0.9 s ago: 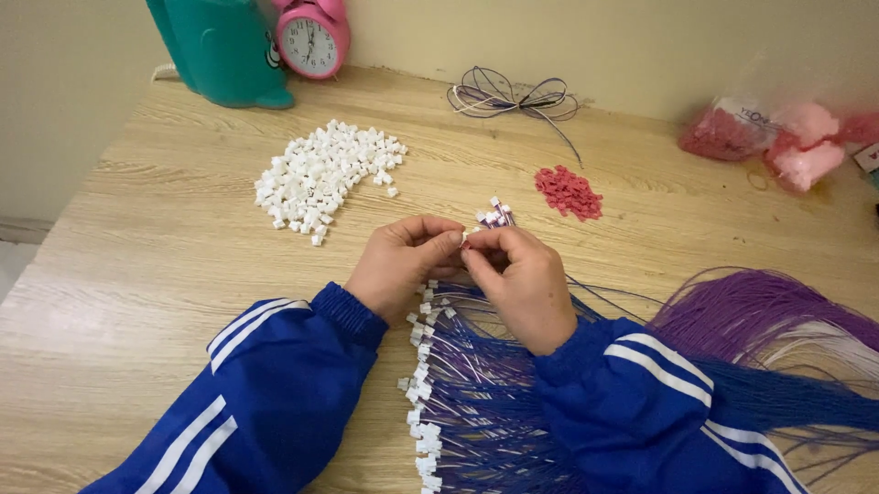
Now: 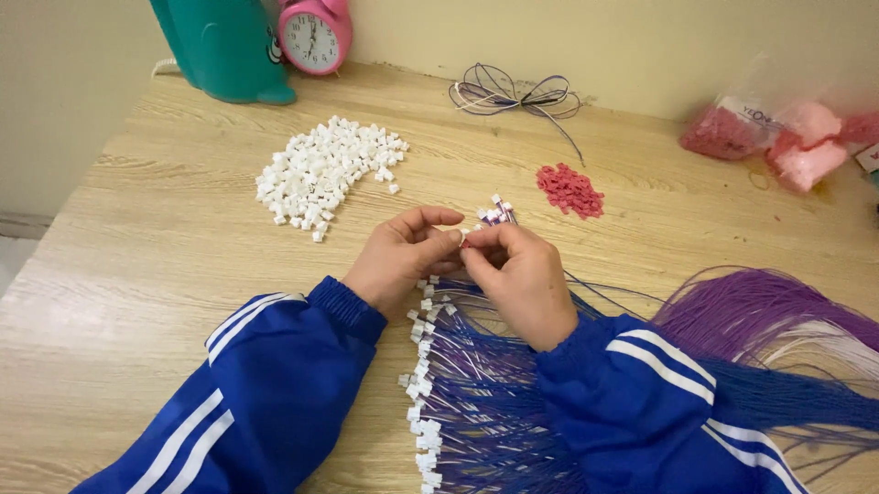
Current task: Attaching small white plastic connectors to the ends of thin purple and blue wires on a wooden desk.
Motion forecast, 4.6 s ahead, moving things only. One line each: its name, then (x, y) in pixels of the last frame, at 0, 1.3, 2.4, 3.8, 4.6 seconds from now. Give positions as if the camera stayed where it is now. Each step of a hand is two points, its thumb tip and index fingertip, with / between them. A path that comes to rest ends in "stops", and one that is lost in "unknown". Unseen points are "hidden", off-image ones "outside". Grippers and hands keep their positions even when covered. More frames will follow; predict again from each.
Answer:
right hand: (463, 252)/(466, 242) (469, 250)/(462, 239) (468, 251)/(465, 235) (476, 237)/(474, 220) (487, 236)/(471, 227)

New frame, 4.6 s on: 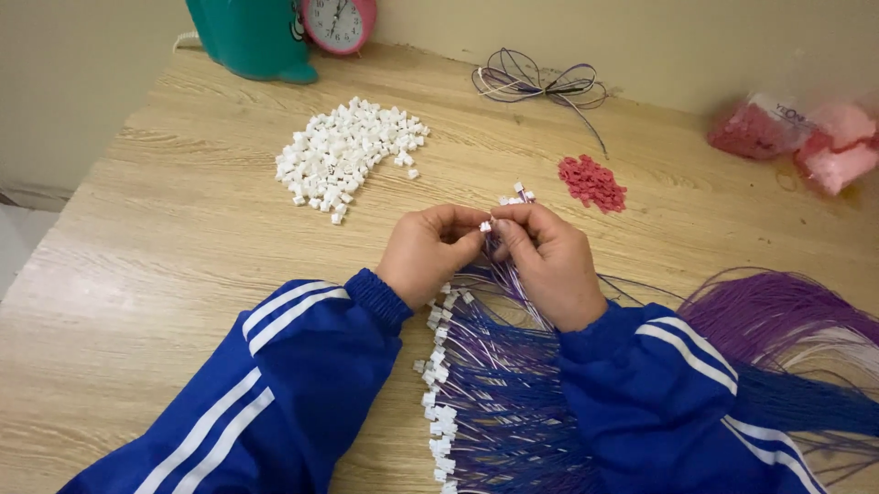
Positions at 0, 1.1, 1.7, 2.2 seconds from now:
left hand: (486, 236)/(488, 217) (467, 222)/(479, 198) (461, 222)/(478, 206) (458, 222)/(477, 207)
right hand: (508, 225)/(492, 215) (481, 262)/(464, 253) (488, 270)/(488, 264) (476, 278)/(485, 268)

